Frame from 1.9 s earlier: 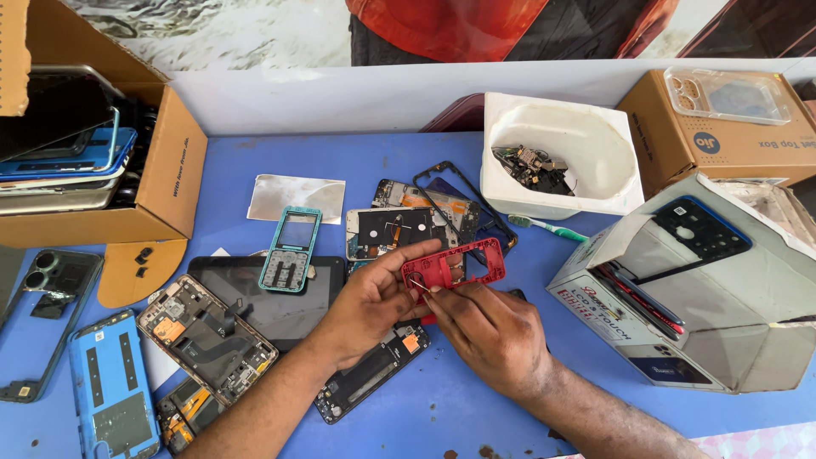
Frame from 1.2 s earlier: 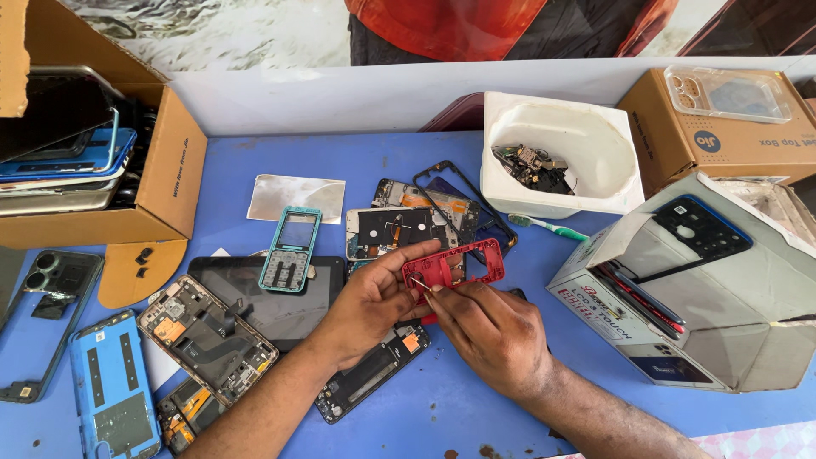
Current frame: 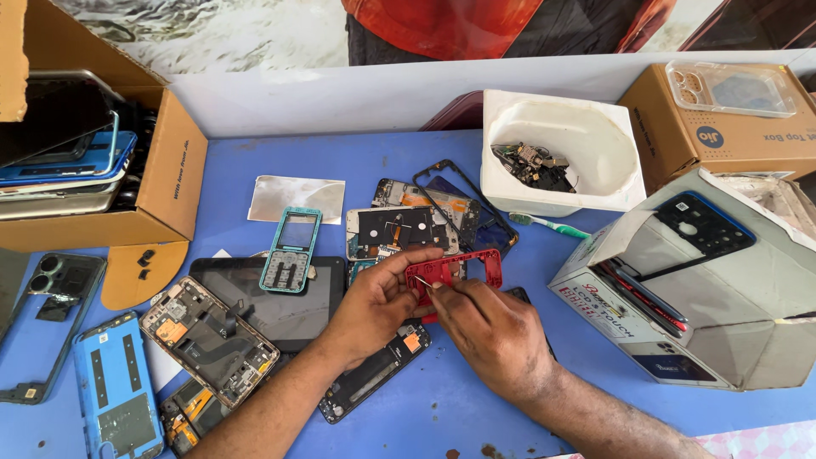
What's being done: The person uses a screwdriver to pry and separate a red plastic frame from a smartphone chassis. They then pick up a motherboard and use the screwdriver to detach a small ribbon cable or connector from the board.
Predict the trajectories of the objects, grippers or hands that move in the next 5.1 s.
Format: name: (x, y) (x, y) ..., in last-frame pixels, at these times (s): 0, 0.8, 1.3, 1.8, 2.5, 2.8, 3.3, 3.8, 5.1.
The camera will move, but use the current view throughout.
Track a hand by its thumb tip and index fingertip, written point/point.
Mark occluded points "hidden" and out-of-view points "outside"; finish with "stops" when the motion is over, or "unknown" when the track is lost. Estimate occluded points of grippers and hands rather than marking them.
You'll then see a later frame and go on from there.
red plastic phone frame: (454, 273) (450, 280) (444, 267) (442, 263) (444, 260) (445, 251) stops
left hand: (417, 298)/(441, 255) (412, 287)/(439, 259) (412, 282)/(434, 248) (409, 279)/(431, 244) (413, 276)/(431, 240) (412, 274)/(426, 233) (414, 273)/(423, 227) (416, 273)/(423, 227) (418, 280)/(428, 235)

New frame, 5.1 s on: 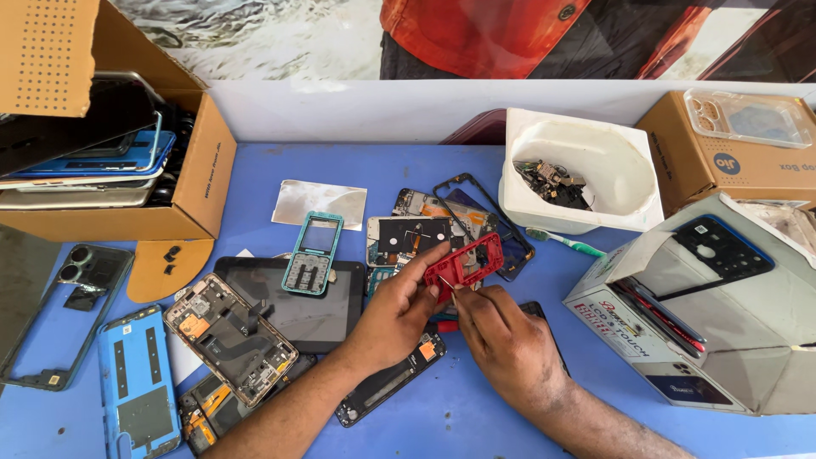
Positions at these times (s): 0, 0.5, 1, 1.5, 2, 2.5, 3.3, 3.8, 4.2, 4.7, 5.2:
orange precision screwdriver: (454, 289) (454, 291) (453, 293) (454, 291) (454, 291) (456, 292) (456, 292) (460, 293) (456, 293) (463, 295) (469, 300)

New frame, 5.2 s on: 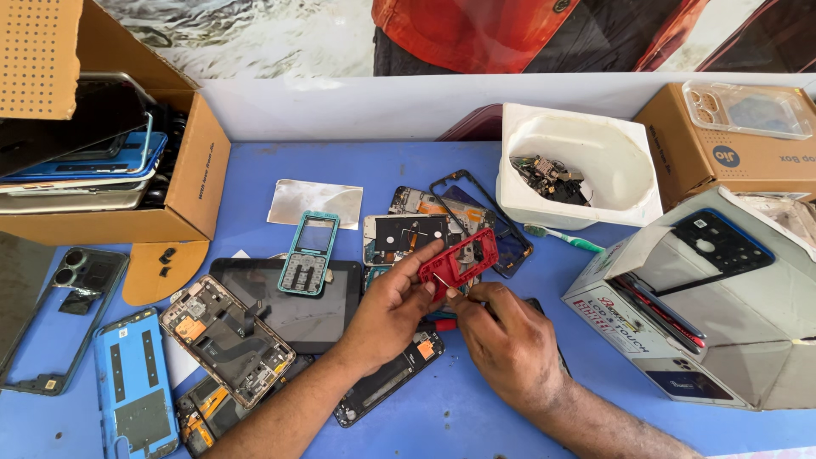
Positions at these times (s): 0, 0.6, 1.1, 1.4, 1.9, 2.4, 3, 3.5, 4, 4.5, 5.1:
orange precision screwdriver: (465, 297) (464, 298) (458, 295) (451, 293) (449, 296) (450, 291) (450, 290) (449, 290) (451, 292) (472, 298) (483, 274)
right hand: (461, 314)/(456, 300) (456, 315)/(455, 300) (456, 317)/(454, 298) (457, 310)/(458, 291) (455, 313)/(458, 297) (456, 307)/(457, 292) (454, 307)/(458, 293) (453, 308)/(458, 293) (455, 308)/(456, 291) (473, 315)/(455, 293) (492, 294)/(474, 276)

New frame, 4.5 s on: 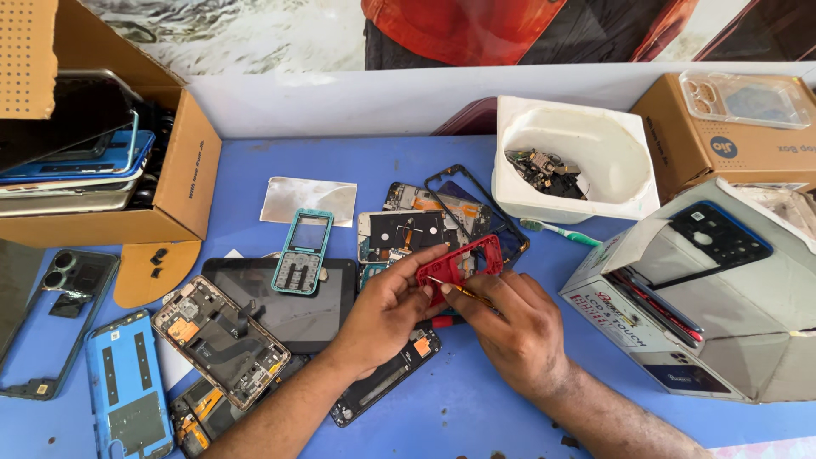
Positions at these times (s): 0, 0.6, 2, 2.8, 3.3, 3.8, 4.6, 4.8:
red plastic phone frame: (460, 266) (453, 251) (394, 271) hidden hidden (317, 312) (386, 246) (428, 240)
orange precision screwdriver: (469, 295) (479, 270) (464, 237) hidden hidden hidden (453, 230) (495, 232)
left hand: (431, 288)/(446, 250) (425, 278)/(436, 228) (355, 250)/(365, 238) unknown
right hand: (471, 312)/(451, 289) (489, 290)/(470, 272) (466, 260)/(457, 246) unknown

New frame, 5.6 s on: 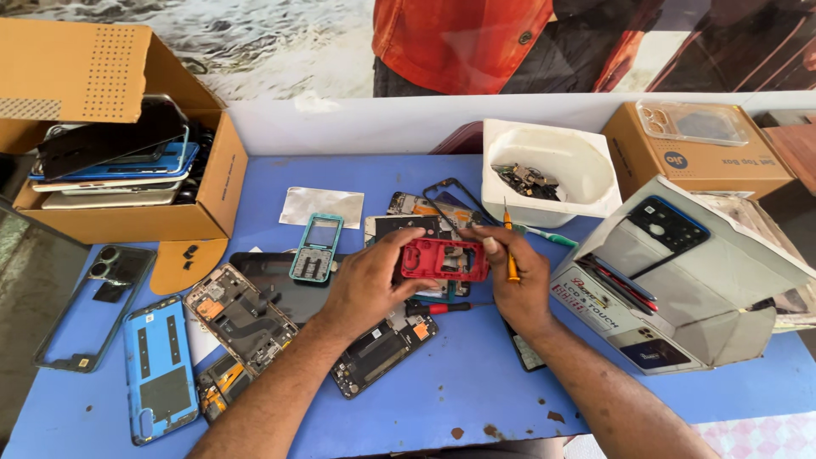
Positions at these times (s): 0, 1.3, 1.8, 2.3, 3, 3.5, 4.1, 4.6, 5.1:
red plastic phone frame: (445, 260) (418, 249) (409, 249) (396, 263) (369, 283) (344, 287) (328, 270) (344, 268) (344, 268)
orange precision screwdriver: (509, 244) (489, 267) (482, 271) (486, 266) (497, 258) (461, 250) (462, 258) (467, 256) (470, 252)
left hand: (437, 291)/(417, 229) (396, 263)/(389, 201) (388, 250)/(393, 200) (389, 233)/(393, 214) (379, 237)/(373, 228) (362, 238)/(352, 239) (347, 239)/(322, 232) (368, 229)/(341, 220) (414, 278)/(389, 241)
right hand: (488, 242)/(479, 230) (462, 271)/(463, 264) (449, 279)/(452, 270) (454, 273)/(457, 267) (480, 258)/(479, 235) (441, 253)/(437, 237) (444, 261)/(438, 249) (449, 261)/(442, 246) (451, 258)/(447, 243)

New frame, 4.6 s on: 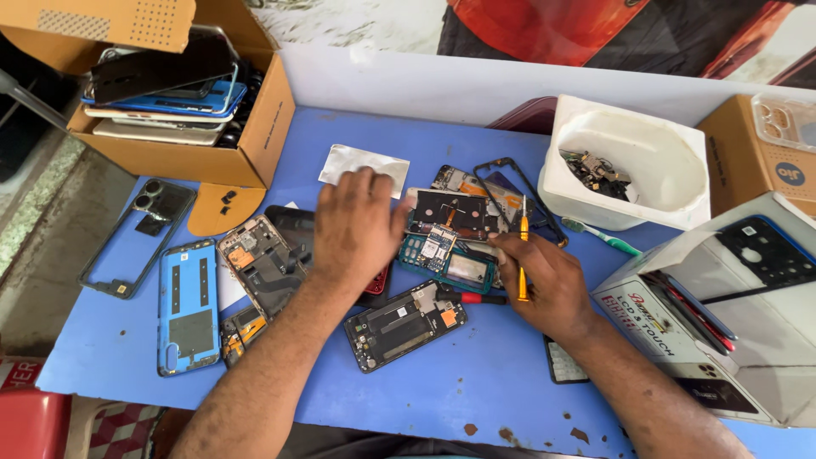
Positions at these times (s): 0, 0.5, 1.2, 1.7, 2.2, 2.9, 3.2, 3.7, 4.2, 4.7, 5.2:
orange precision screwdriver: (523, 252) (527, 248) (534, 241) (536, 248) (532, 251) (530, 263) (532, 268) (550, 268) (559, 258) (554, 255) (553, 262)
small phone motherboard with screen: (436, 249) (447, 247) (457, 240) (484, 247) (476, 248) (479, 252) (483, 252) (491, 257) (493, 270) (494, 277) (494, 284)
left hand: (416, 205)/(388, 192) (458, 264)/(436, 221) (465, 251)/(454, 200) (482, 261)/(475, 210) (476, 253)/(475, 209) (473, 254)/(479, 217) (471, 255)/(477, 220) (476, 264)/(490, 233) (484, 281)/(500, 260) (489, 274)/(504, 268) (488, 279)/(501, 275)
right hand: (500, 255)/(497, 237) (504, 251)/(502, 234) (500, 250)/(509, 224) (494, 273)/(505, 232) (484, 285)/(502, 237) (484, 284)/(503, 249) (492, 280)/(504, 254) (512, 268)/(521, 254) (526, 254)/(533, 243) (523, 253)/(529, 242) (518, 261)/(527, 249)

